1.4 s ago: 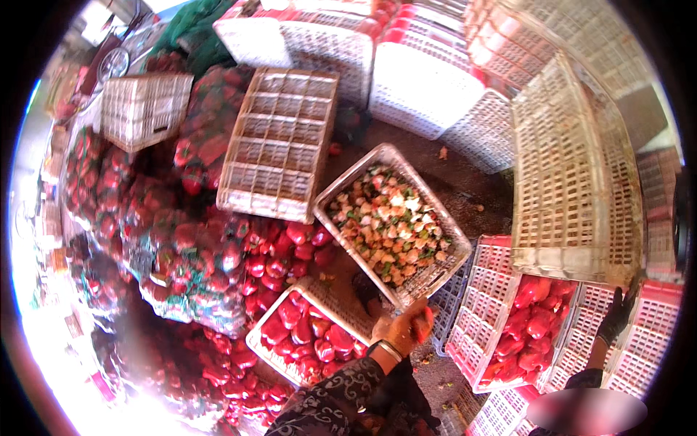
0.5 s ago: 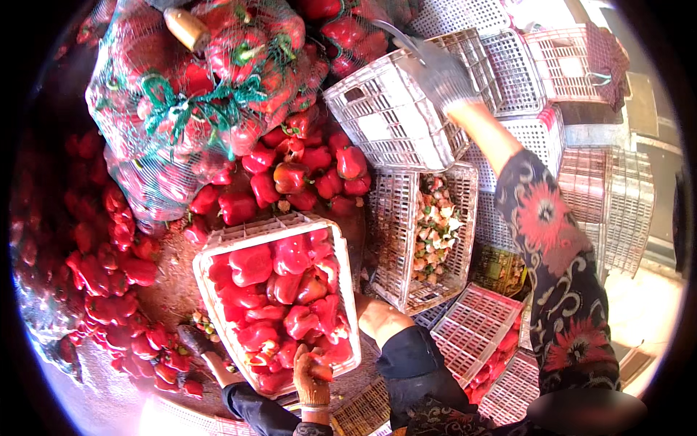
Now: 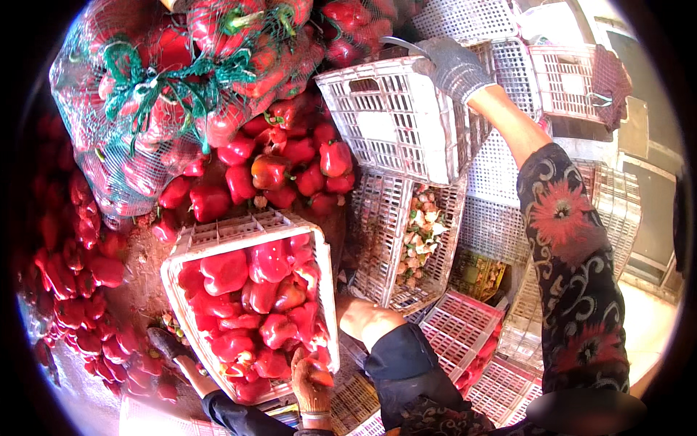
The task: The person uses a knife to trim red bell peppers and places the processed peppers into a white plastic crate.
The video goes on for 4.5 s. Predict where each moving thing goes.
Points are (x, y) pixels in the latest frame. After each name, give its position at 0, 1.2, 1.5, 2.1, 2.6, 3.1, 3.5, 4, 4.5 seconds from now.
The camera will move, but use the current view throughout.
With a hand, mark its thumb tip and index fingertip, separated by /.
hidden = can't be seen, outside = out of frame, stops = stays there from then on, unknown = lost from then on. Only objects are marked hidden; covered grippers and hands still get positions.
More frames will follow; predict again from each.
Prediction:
weathered beige plastic crate: (403, 114) (460, 136) (458, 147) (502, 162) (528, 182) (520, 148) (538, 151) (572, 182) (529, 249)
curved knife: (405, 46) hidden hidden (629, 227) (610, 263) (608, 249) (616, 271) (628, 335) (562, 435)
small red-orange pepper piece: (321, 377) (346, 361) (365, 339) (387, 360) (367, 366) hidden hidden hidden (390, 425)
left hand: (300, 362)/(301, 349) (331, 330)/(339, 325) (363, 311)/(347, 291) (376, 335)/(377, 322) (359, 342)/(355, 330) (465, 286)/(467, 278) (448, 285)/(446, 292) (423, 341)/(416, 353) (404, 405)/(403, 395)
right hand: (419, 62)/(420, 53) (499, 265)/(501, 251) (470, 295)/(470, 280) (614, 221)/(610, 212) (607, 249)/(601, 247) (610, 244)/(597, 236) (618, 241)/(615, 228) (612, 338)/(620, 324) (565, 424)/(581, 410)

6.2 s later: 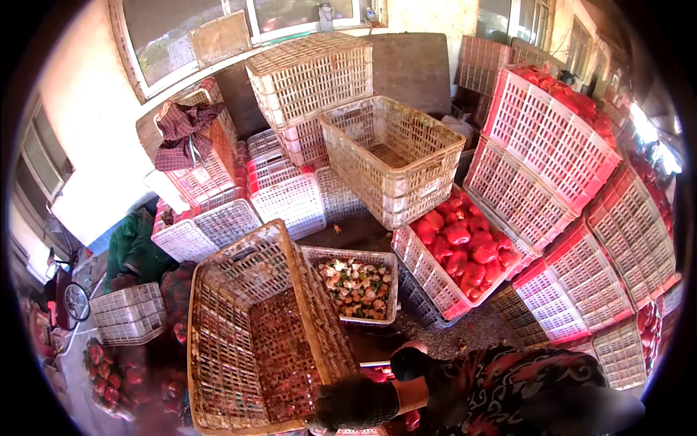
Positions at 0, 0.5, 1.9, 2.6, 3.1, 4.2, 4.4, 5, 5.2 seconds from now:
weathered beige plastic crate: (267, 332) (257, 217) (438, 101) (442, 148) stops
cream plastic crate: (390, 158) (390, 158) (384, 161) (379, 167) (379, 167) (385, 171) (385, 166) (323, 209) (266, 242)
curved knife: hidden hidden (481, 55) (447, 122) (461, 139) (469, 145) (469, 142) (429, 151) (349, 166)
small red-orange pepper piece: hidden hidden hidden (403, 207) hidden (390, 149) (407, 168) (359, 209) (308, 227)
left hand: (373, 348)/(379, 344) (405, 303)/(415, 303) (403, 198)/(397, 191) (401, 207)/(396, 198) (401, 207)/(397, 198) (379, 158)/(361, 151) (380, 176)/(355, 173) (347, 272)/(321, 274) (291, 290)/(266, 292)
right hand: (319, 387)/(318, 378) (385, 355)/(384, 338) (475, 60)/(479, 60) (446, 124)/(444, 126) (453, 148)/(458, 139) (455, 162)/(455, 159) (459, 154)/(459, 152) (417, 167)/(418, 150) (334, 181)/(334, 174)

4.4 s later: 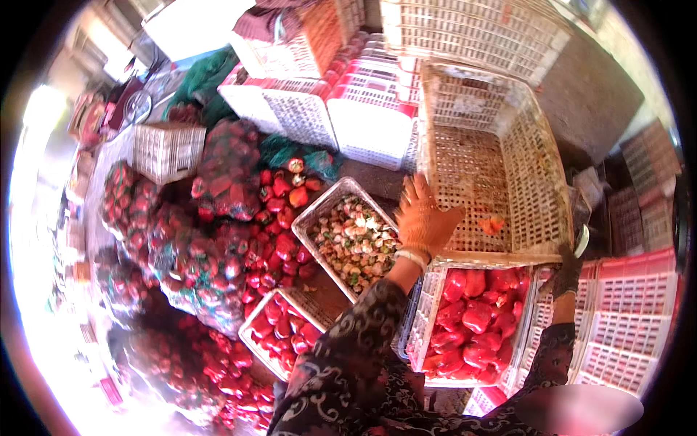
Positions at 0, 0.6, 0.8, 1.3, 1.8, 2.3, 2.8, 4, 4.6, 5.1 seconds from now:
cream plastic crate: (490, 169) (381, 169) (311, 158) (275, 170) stops
curved knife: (582, 242) (529, 237) (429, 162) (359, 254) (349, 323) (337, 312) (303, 307) (296, 354) (277, 375) (287, 397)
small red-orange pepper piece: (491, 225) (390, 231) (332, 198) (275, 209) hidden hidden hidden hidden hidden hidden
large red bell pepper: hidden hidden hidden hidden hidden hidden (244, 384) (242, 364) (262, 399) (275, 413)
left hand: (455, 204)/(431, 175) (333, 274)/(312, 253) (277, 243)/(257, 227) (301, 306)/(301, 303) (299, 377)/(293, 371) (307, 384)/(296, 376) (310, 392)/(308, 388) (245, 356)/(248, 368) (274, 393)/(258, 389) (285, 408)/(266, 406)
right hand: (563, 244)/(565, 238) (499, 241)/(521, 218) (398, 167)/(410, 154) (348, 255)/(353, 264) (342, 329)/(344, 325) (333, 319)/(336, 316) (297, 317)/(302, 310) (293, 358)/(296, 353) (280, 381)/(280, 377) (295, 403)/(295, 399)

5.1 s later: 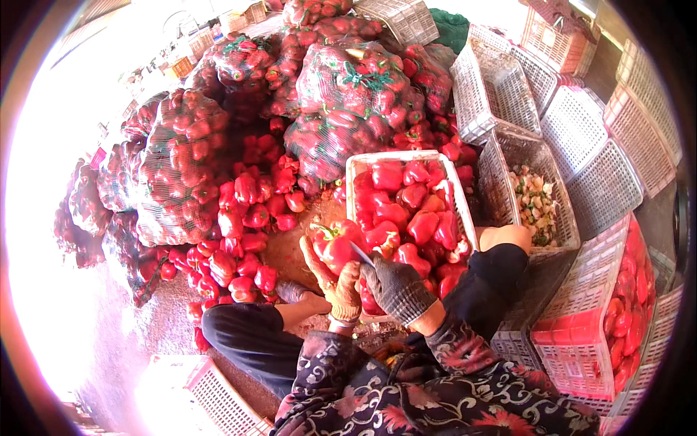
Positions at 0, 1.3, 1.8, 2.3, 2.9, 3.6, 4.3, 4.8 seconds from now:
curved knife: (363, 256) (446, 280) (427, 291) (410, 248) (425, 249) (447, 282) (474, 241) (464, 254)
large red bell pepper: (340, 245) (407, 243) (404, 247) (395, 249) (405, 248) (420, 243) (437, 244) (421, 251)
left hand: (353, 264)/(306, 241) (373, 256)/(385, 242) (374, 245)/(385, 240) (391, 244)/(404, 240) (400, 254)/(401, 246) (335, 260)/(330, 245) (449, 243)/(420, 232) (407, 247)/(411, 244)
right hand: (365, 276)/(367, 273) (431, 251)/(419, 247) (429, 255)/(427, 252) (405, 260)/(412, 238) (410, 262)/(414, 250) (442, 243)/(442, 245) (453, 257)/(463, 248) (447, 257)/(459, 238)

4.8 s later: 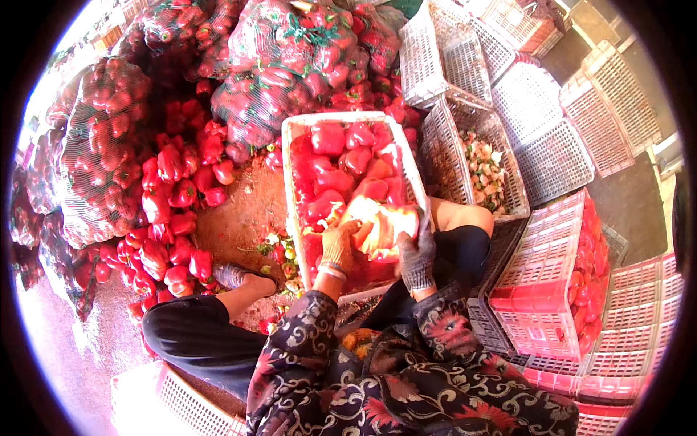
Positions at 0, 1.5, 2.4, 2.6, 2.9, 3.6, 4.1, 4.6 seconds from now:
curved knife: (423, 227) (416, 163) (341, 212) (344, 215) (345, 174) (403, 191) (417, 187) (370, 220)
large red bell pepper: (376, 227) (347, 247) (335, 234) (331, 241) (338, 241) (358, 199) (362, 271) (370, 275)
left hand: (356, 220)/(359, 216) (332, 247)/(335, 241) (344, 255)/(339, 222) (332, 255)/(334, 227) (323, 250)/(326, 248) (338, 209)/(332, 181) (343, 281)/(356, 249) (361, 274)/(370, 253)
right hand: (403, 231)/(415, 210) (401, 178)/(400, 168) (347, 229)/(346, 206) (352, 234)/(341, 211) (327, 206)/(327, 176) (396, 212)/(400, 193) (416, 198)/(407, 187) (374, 234)/(384, 234)

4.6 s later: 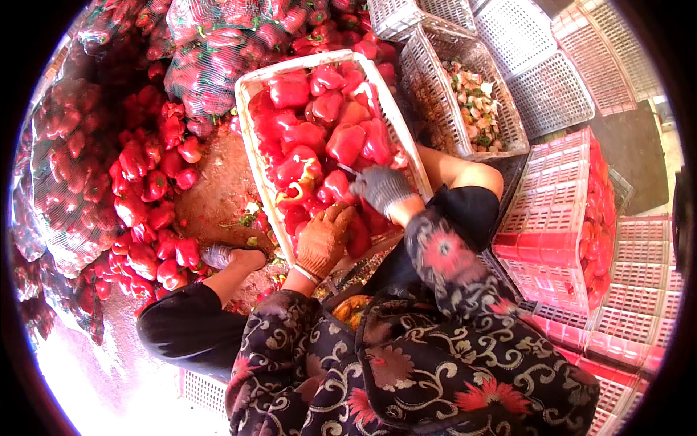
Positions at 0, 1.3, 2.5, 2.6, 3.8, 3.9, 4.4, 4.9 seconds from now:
curved knife: (350, 171) (370, 185) (331, 182) (326, 180) (327, 183) (337, 183) (375, 158) (354, 191)
large red bell pepper: (357, 234) (306, 235) hidden hidden hidden hidden hidden hidden
red bell pepper: (187, 253) (187, 253) (199, 237) (200, 229) (307, 209) (314, 210) (354, 175) (348, 202)
left hand: (347, 234)/(353, 210) (361, 243)/(352, 210) (193, 235)/(185, 239) (194, 229)/(185, 231) (316, 225)/(280, 194) (319, 229)/(291, 197) (285, 187)/(285, 180) (346, 190)/(344, 199)
right hand: (357, 186)/(368, 183) (362, 189)/(365, 191) (329, 197)/(326, 204) (322, 196)/(320, 203) (324, 227)/(313, 171) (334, 224)/(321, 173) (352, 194)/(353, 158) (349, 226)/(347, 173)

